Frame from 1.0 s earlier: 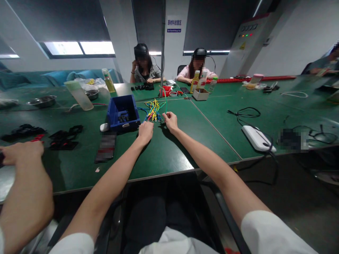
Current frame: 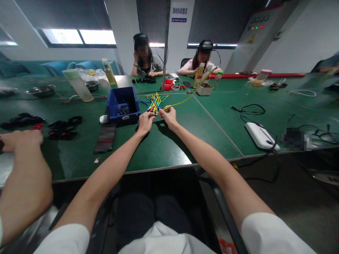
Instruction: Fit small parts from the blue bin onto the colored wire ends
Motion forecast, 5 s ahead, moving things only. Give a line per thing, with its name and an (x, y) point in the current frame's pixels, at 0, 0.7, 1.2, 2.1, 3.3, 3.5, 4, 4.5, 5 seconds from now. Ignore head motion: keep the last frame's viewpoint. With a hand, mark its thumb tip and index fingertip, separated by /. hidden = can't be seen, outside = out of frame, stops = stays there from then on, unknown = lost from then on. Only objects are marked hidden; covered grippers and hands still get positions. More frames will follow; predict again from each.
right hand: (160, 109)/(164, 108) (158, 110)/(163, 110) (158, 110)/(163, 110) (158, 111)/(162, 110) (156, 112)/(161, 111) stops

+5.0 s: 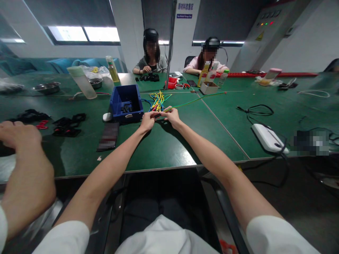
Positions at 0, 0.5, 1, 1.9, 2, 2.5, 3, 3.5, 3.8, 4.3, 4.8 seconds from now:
yellow-green wire: (194, 100) (195, 101) (193, 104) (190, 106) (191, 106) (192, 106) (192, 105) (186, 99) (185, 96) (185, 92) (185, 93)

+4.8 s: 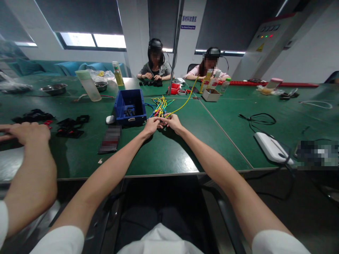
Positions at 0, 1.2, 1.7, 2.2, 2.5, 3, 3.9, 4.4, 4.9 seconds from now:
yellow-green wire: (188, 99) (186, 100) (188, 102) (189, 103) (190, 104) (192, 104) (191, 104) (182, 89) (196, 87)
left hand: (160, 123)/(165, 120) (159, 124)/(165, 120) (160, 121)/(161, 124) (160, 121)/(161, 123) (160, 120)/(160, 123) (161, 122)/(162, 122) (161, 122)/(162, 123) (165, 125)/(166, 120) (141, 111)/(141, 109)
right hand: (159, 118)/(163, 117) (159, 118)/(164, 113) (162, 118)/(167, 111) (161, 118)/(164, 114) (161, 118)/(164, 115) (162, 117)/(168, 113) (162, 118)/(165, 115) (167, 115)/(169, 108) (180, 110)/(182, 106)

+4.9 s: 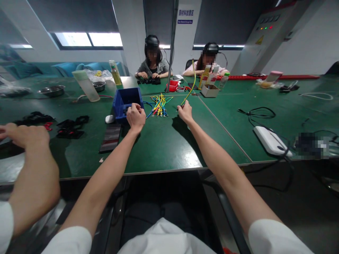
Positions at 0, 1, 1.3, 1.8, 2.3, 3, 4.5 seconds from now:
yellow-green wire: (194, 83) (199, 93) (196, 97) (198, 97) (197, 96) (191, 97) (187, 101)
left hand: (139, 110)/(140, 107) (139, 111)/(136, 115) (139, 112)/(137, 113) (136, 111)/(137, 109) (134, 111)/(137, 108) (135, 111)/(137, 108) (154, 117)/(156, 114)
right hand: (179, 107)/(181, 103) (197, 111)/(197, 110) (198, 112)/(197, 111) (200, 112)/(198, 111) (199, 112)/(199, 111) (199, 112)/(198, 111) (164, 111)/(171, 113)

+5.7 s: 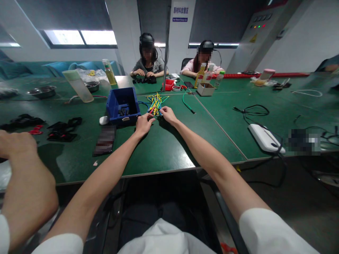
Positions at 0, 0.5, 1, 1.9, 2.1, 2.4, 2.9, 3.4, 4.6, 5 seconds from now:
blue wire: (165, 102) (165, 100) (174, 101) (172, 99) (173, 99) (172, 96) (172, 97) (176, 99) (177, 95) (174, 95)
right hand: (160, 110)/(160, 112) (161, 110)/(162, 112) (165, 114)/(166, 116) (166, 112)/(166, 113) (166, 113)/(166, 113) (164, 114)/(165, 116) (163, 115)/(165, 116) (163, 114)/(166, 114) (160, 118)/(162, 116) (159, 120)/(161, 117)

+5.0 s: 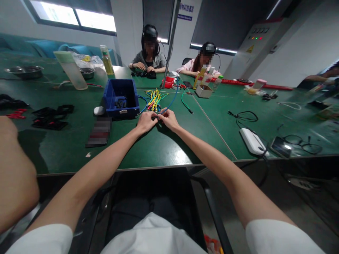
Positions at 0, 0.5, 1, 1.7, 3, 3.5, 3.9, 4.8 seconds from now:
blue wire: (176, 92) (184, 97) (183, 100) (185, 101) (185, 101) (183, 101) stops
left hand: (157, 119)/(158, 117) (157, 119)/(158, 116) (159, 119)/(159, 116) (156, 118)/(157, 114) (60, 132)/(57, 138) (160, 114)/(160, 116) (160, 117)/(159, 116) (161, 118)/(159, 118)

